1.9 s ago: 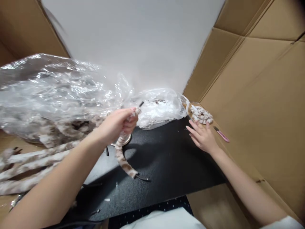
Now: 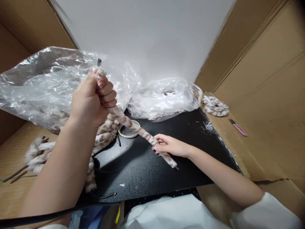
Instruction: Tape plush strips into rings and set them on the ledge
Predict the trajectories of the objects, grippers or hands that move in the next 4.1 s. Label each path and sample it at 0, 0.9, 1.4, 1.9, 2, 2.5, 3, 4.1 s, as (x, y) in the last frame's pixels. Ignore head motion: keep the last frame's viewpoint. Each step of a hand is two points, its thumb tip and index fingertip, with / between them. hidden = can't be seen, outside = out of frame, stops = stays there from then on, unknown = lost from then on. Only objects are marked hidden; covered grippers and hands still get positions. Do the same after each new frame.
brown and white striped plush strip: (136, 128) (139, 144) (144, 160) (148, 159) (150, 157) (150, 158) (150, 159) (150, 164)
small white clip: hidden hidden hidden hidden hidden hidden (169, 94) (162, 130)
left hand: (96, 70)/(99, 88) (74, 117)/(67, 136) (65, 139)/(62, 155) (146, 133)/(141, 140) (148, 130)/(145, 138) (151, 128)/(151, 125) (151, 133)/(150, 131) (157, 132)/(154, 135)
right hand: (152, 151)/(152, 145) (188, 146)/(194, 155) (199, 158)/(207, 166) (177, 130)/(171, 129) (178, 128)/(171, 124) (163, 97)/(164, 94) (166, 97)/(167, 94) (168, 127)/(167, 128)

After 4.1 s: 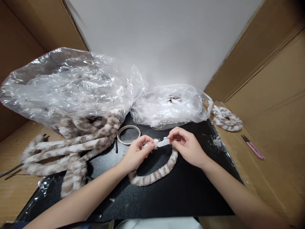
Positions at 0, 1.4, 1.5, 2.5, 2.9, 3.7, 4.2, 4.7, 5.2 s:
brown and white striped plush strip: (145, 181) (146, 192) (146, 194) (145, 201) (148, 193) (148, 194) (151, 186) stops
small white clip: (163, 142) (156, 170) (159, 170) (159, 183) (160, 164) (160, 162) (157, 144) (159, 147) hidden
left hand: (157, 144)/(154, 145) (163, 161)/(156, 161) (163, 162)/(156, 164) (167, 172)/(159, 173) (163, 153)/(154, 157) (161, 151)/(154, 153) (149, 138)/(157, 140) (152, 143)/(154, 145) (175, 139)/(174, 145)
right hand: (171, 140)/(169, 141) (159, 165)/(161, 159) (161, 159)/(161, 153) (209, 129)/(210, 129) (221, 134)/(223, 132) (163, 155)/(160, 148) (163, 146)/(163, 146) (162, 146)/(162, 146) (159, 147)/(159, 148)

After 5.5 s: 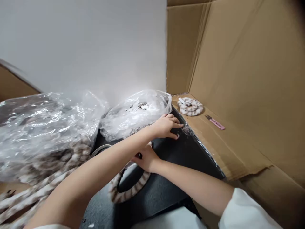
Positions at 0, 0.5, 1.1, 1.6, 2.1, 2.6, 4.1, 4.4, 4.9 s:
brown and white striped plush strip: (119, 197) (119, 197) (115, 201) (120, 195) (128, 183) (125, 187) (132, 189) (131, 180) (129, 181)
thin roll of white tape: (102, 152) (102, 152) (102, 152) (102, 152) (102, 152) (102, 152) (99, 155) (114, 162) (120, 151)
left hand: (177, 137)/(181, 128) (185, 123)/(187, 126) (174, 154)/(186, 151) (168, 137)/(172, 134) (128, 153)/(125, 163) (126, 154)/(128, 164) (126, 165)/(131, 162) (115, 157)/(124, 148) (123, 158)/(128, 163)
right hand: (130, 159)/(133, 160) (129, 159)/(132, 161) (127, 163)/(127, 164) (132, 156)/(132, 157) (132, 148)/(133, 143) (134, 153)/(128, 154) (112, 153)/(109, 157) (127, 155)/(126, 160) (127, 151)/(130, 148)

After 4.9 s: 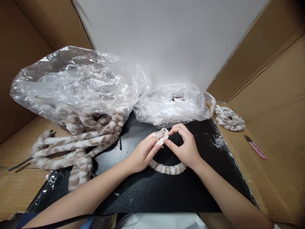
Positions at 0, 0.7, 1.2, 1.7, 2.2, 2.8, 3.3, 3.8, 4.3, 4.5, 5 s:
brown and white striped plush strip: (162, 169) (163, 168) (162, 165) (161, 169) (161, 165) (161, 165) (160, 164) (162, 164) (166, 164) (169, 172) (165, 178)
thin roll of white tape: (160, 137) (159, 138) (157, 135) (159, 138) (160, 136) (156, 136) (154, 135) (156, 137) (151, 133) stops
strip of white tape: hidden hidden hidden hidden (176, 140) (167, 137) (179, 145) (201, 157) (199, 125) (207, 124) (202, 123)
left hand: (161, 144)/(161, 150) (162, 148)/(168, 145) (159, 141)/(159, 146) (160, 145)/(161, 148) (157, 140)/(158, 144) (159, 140)/(158, 145) (157, 137)/(155, 145) (163, 142)/(160, 148) (164, 144)/(166, 145) (174, 149)/(170, 150) (178, 143)/(174, 152)
right hand: (166, 139)/(170, 137) (166, 139)/(168, 140) (164, 148)/(168, 153) (168, 139)/(169, 143) (183, 144)/(186, 153) (174, 137)/(176, 131) (166, 141)/(163, 145) (201, 144)/(196, 141) (183, 143)/(206, 119) (184, 137)/(210, 118) (181, 139)/(206, 119)

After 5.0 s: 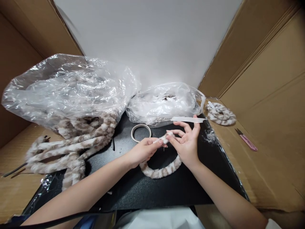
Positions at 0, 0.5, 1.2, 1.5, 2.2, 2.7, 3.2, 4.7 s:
brown and white striped plush strip: (153, 174) (154, 174) (154, 173) (154, 171) (156, 170) (156, 170) (157, 166) (164, 162)
strip of white tape: (188, 119) (186, 121) (180, 129) (178, 129) (165, 159) (167, 161) (160, 148) (166, 135)
left hand: (166, 140)/(165, 149) (164, 143)/(160, 151) (161, 140)/(162, 150) (163, 142)/(162, 153) (163, 141)/(166, 145) (162, 143)/(169, 144) (162, 143)/(168, 143) (160, 150)/(170, 149)
right hand: (169, 135)/(192, 115) (169, 137)/(190, 117) (163, 147)/(183, 125) (164, 146)/(179, 125) (160, 147)/(164, 125) (160, 146)/(162, 131) (168, 139)/(168, 131) (161, 142)/(165, 143)

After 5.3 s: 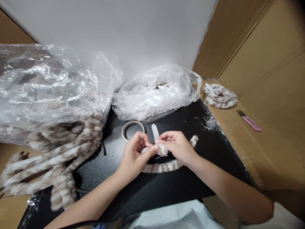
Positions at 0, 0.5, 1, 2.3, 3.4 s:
brown and white striped plush strip: (157, 168) (159, 167) (159, 166) (158, 167) (152, 172)
strip of white tape: (155, 134) (158, 135) (159, 136) (157, 136) (153, 162)
left hand: (157, 146)/(152, 147) (157, 151)/(160, 149) (156, 149)/(159, 150) (157, 148)/(157, 151) (156, 149)/(152, 149)
right hand: (152, 144)/(158, 142) (154, 141)/(159, 143) (157, 145)/(160, 145) (156, 145)/(160, 147) (158, 153)/(154, 158)

